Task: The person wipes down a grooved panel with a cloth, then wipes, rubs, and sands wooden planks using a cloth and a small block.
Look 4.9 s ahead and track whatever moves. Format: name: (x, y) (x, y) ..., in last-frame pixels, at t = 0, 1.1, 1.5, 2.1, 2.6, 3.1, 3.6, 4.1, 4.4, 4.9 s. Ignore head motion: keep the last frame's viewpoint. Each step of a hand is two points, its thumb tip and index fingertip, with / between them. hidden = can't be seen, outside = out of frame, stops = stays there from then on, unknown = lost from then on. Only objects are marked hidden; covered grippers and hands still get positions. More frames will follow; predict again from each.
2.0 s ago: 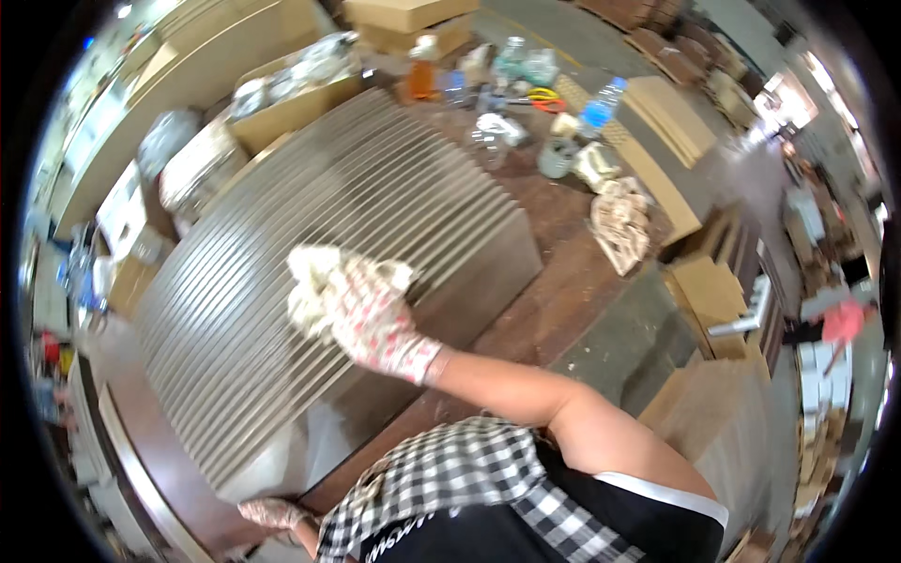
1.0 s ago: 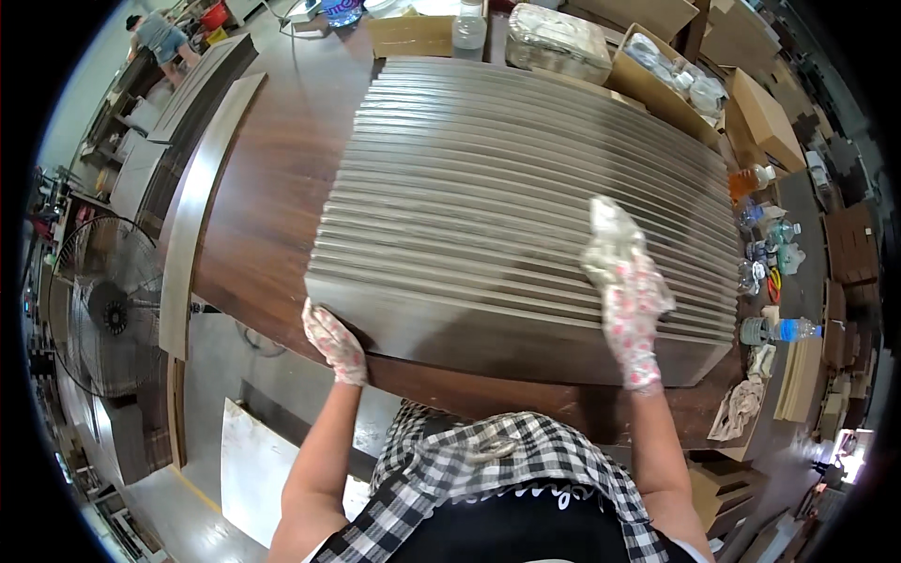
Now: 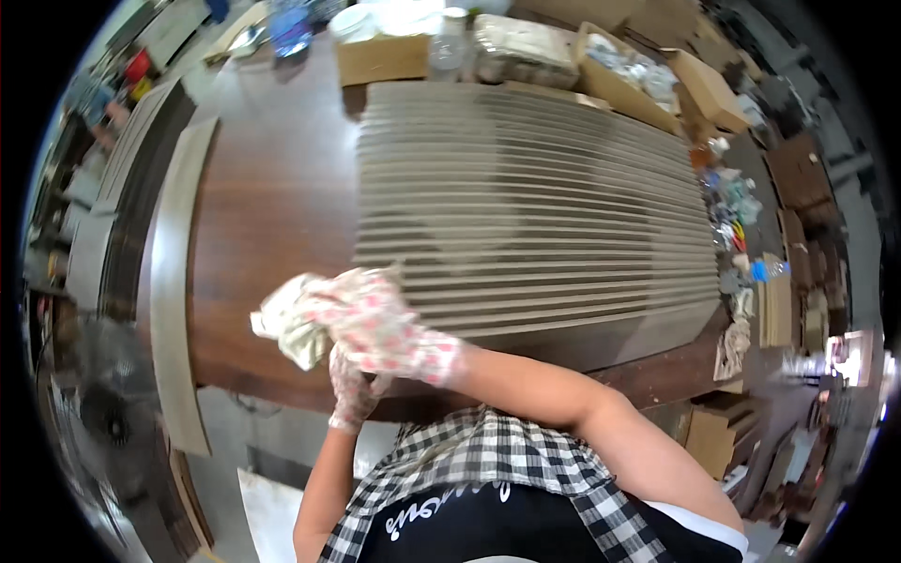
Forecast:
white wiping cloth: (303, 315) (640, 177) (627, 170) (660, 151) (551, 121) (604, 101) (673, 132) (451, 92) (299, 97) (352, 132)
right hand: (332, 335)/(309, 308) (623, 191)/(614, 177) (612, 159)/(595, 151) (637, 157)/(628, 140) (527, 138)/(526, 137) (612, 132)/(604, 124) (670, 144)/(670, 141) (426, 111)/(427, 89) (327, 109)/(326, 94) (320, 171)/(312, 152)

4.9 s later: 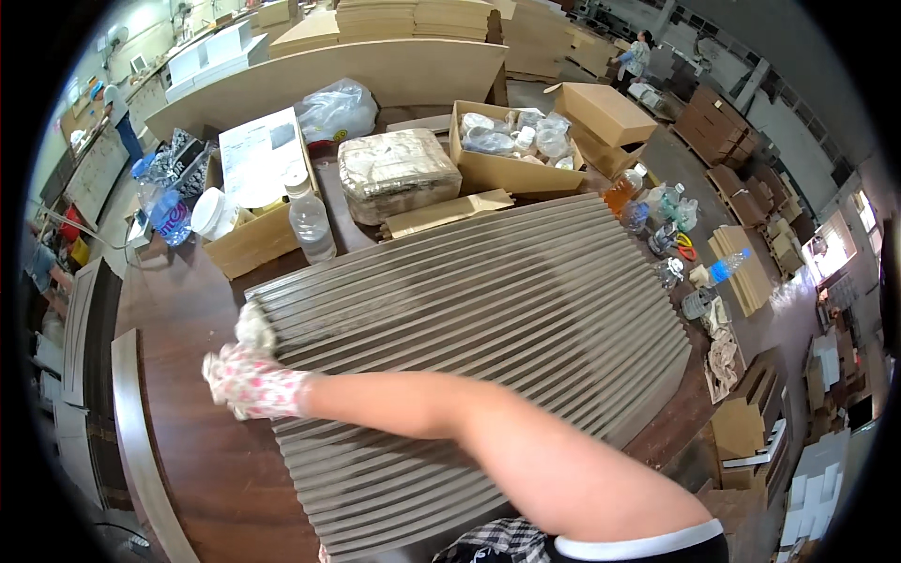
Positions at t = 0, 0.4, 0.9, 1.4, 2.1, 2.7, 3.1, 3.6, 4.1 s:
white wiping cloth: (251, 345) (360, 395) (218, 500) (280, 458) (607, 342) (669, 339) (679, 372) stops
small sanding block: (716, 311) (716, 311) (716, 311) (716, 311) (716, 311) (716, 311) (713, 311) (615, 185) (583, 183)
left hand: outside/(330, 539) (374, 558)/(335, 535) (371, 547)/(333, 526) (385, 540)/(340, 514) (349, 549)/(293, 537) (493, 475)/(465, 450) (501, 476)/(475, 453) (507, 484)/(485, 462) (523, 484)/(497, 462)
right hand: (239, 393)/(224, 376) (371, 414)/(345, 386) (262, 500)/(229, 474) (280, 516)/(259, 500) (617, 357)/(613, 346) (686, 344)/(684, 337) (712, 310)/(726, 303) (617, 195)/(619, 175) (582, 187)/(577, 170)

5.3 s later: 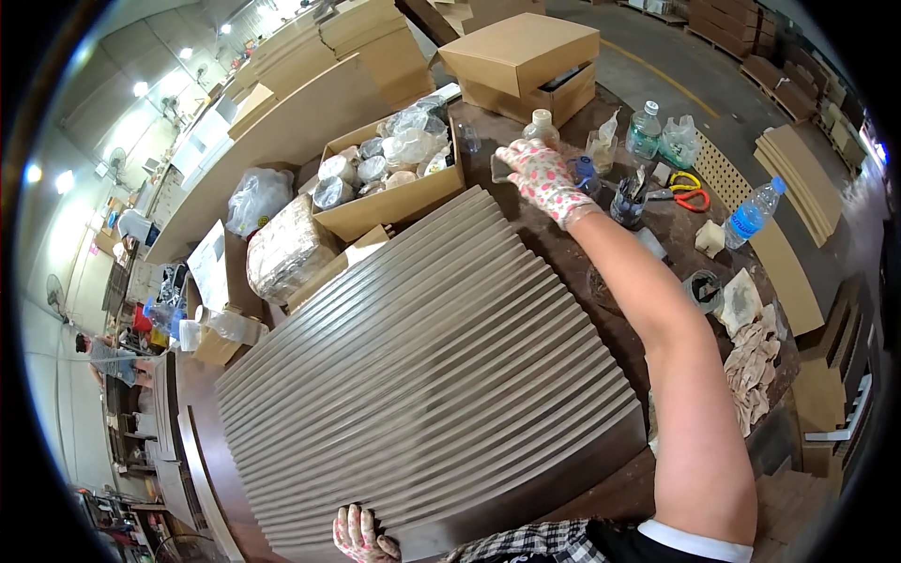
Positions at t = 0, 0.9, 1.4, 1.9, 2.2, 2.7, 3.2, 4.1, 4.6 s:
white wiping cloth: (653, 422) (653, 422) (684, 393) (550, 398) (578, 370) (505, 422) (515, 417) (526, 415) (532, 415)
small sanding block: (503, 166) (670, 237) (749, 286) stops
left hand: (376, 534)/(363, 509) (374, 531)/(358, 504) (382, 533)/(365, 506) (376, 535)/(360, 506) (377, 518)/(355, 490) (377, 503)/(360, 482) unknown
right hand: (510, 178)/(498, 154) (724, 309)/(742, 282) (659, 422)/(682, 387) (526, 445)/(523, 429) (557, 403)/(555, 385) (503, 453)/(496, 438) (508, 447)/(507, 435) (507, 437)/(510, 420) (502, 435)/(511, 418)

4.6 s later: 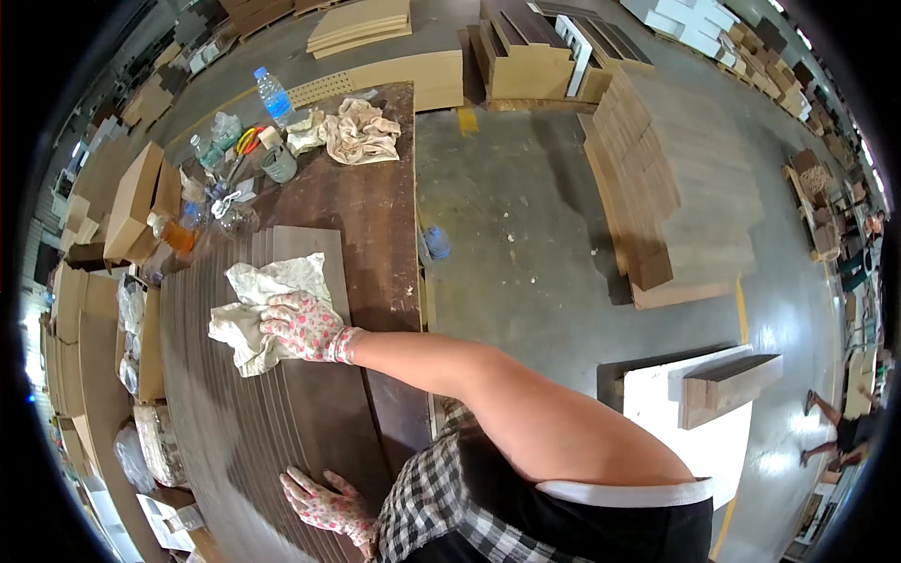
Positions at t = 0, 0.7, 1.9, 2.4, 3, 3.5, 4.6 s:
white wiping cloth: (265, 311) (263, 309) (219, 249) (243, 327) (271, 450) (318, 543) (260, 194)
left hand: (320, 475)/(285, 469) (317, 471)/(289, 468) (315, 493)/(290, 500) (324, 502)/(306, 532) (367, 551)/outside (395, 551)/outside outside
right hand: (280, 342)/(266, 328) (285, 338)/(269, 326) (246, 240)/(233, 234) (273, 324)/(250, 328) (307, 440)/(287, 457) (361, 543)/(342, 545) (288, 172)/(276, 165)

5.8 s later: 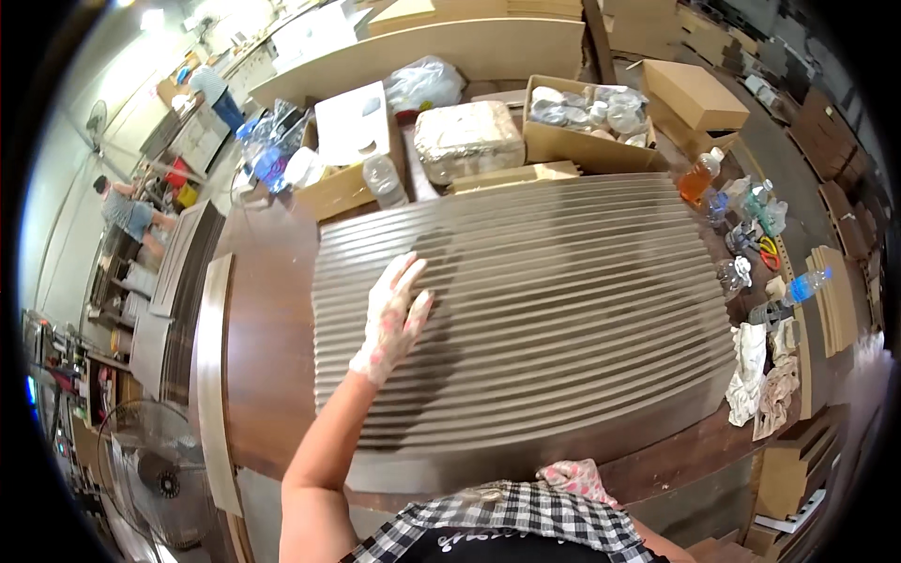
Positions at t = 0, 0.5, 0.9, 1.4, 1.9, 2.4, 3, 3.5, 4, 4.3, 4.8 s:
stack of grey wooden planks: (521, 317) (539, 307) (535, 327) (530, 319) (539, 316) (531, 321) (531, 313) (508, 301) (502, 302) (501, 317) (508, 313)
left hand: (418, 308)/(413, 276) (499, 190)/(482, 195) (510, 228)/(491, 226) (512, 225)/(494, 226) (509, 217)/(490, 221) (494, 237)/(492, 216) (287, 329)/(283, 300) (270, 430)/(281, 402) (268, 412)/(292, 381) (265, 413)/(292, 386) (270, 414)/(265, 399)
right hand: (542, 476)/(542, 474) (523, 468)/(524, 460) (517, 459)/(517, 449) (492, 441)/(480, 431) (471, 423)/(440, 428) (437, 443)/(432, 420) (476, 440)/(456, 427) (554, 425)/(545, 427) (762, 346)/(754, 328) (744, 332)/(730, 321) (757, 363)/(770, 356)

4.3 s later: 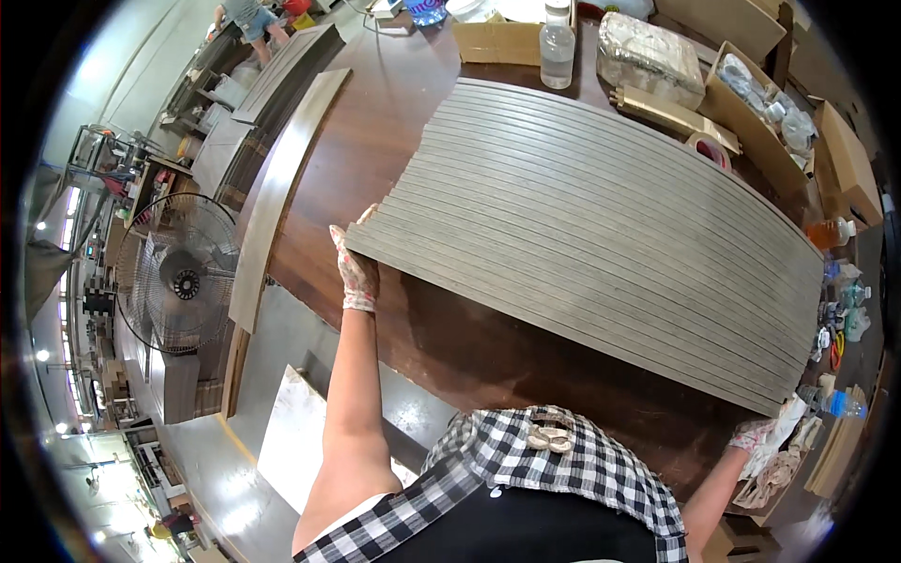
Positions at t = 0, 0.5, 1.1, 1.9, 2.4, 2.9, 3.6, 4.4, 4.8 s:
white wiping cloth: (779, 429) (779, 429) (777, 442) (601, 366) (502, 351) (524, 277) (579, 285) (521, 169) (517, 182)
stack of grey wooden planks: (605, 239) (607, 240) (638, 234) stops
clear plastic bottle with white cap: (558, 46) (558, 46) (558, 46) (558, 46) (558, 46) (558, 46) (566, 46) (369, 91) (402, 73)
left hand: (337, 222)/(379, 205) (337, 228)/(338, 212) (541, 350)/(553, 268) (523, 384)/(541, 361) (450, 389)/(502, 327) (410, 155)/(441, 141) (580, 47)/(576, 29) (458, 138)/(461, 126) (466, 140)/(478, 129)
right hand: (787, 402)/(782, 383) (780, 438)/(790, 441) (802, 436)/(820, 421) (581, 386)/(628, 351) (436, 379)/(454, 352) (512, 276)/(523, 231) (559, 281)/(604, 249) (539, 159)/(543, 134) (543, 157)/(536, 142)

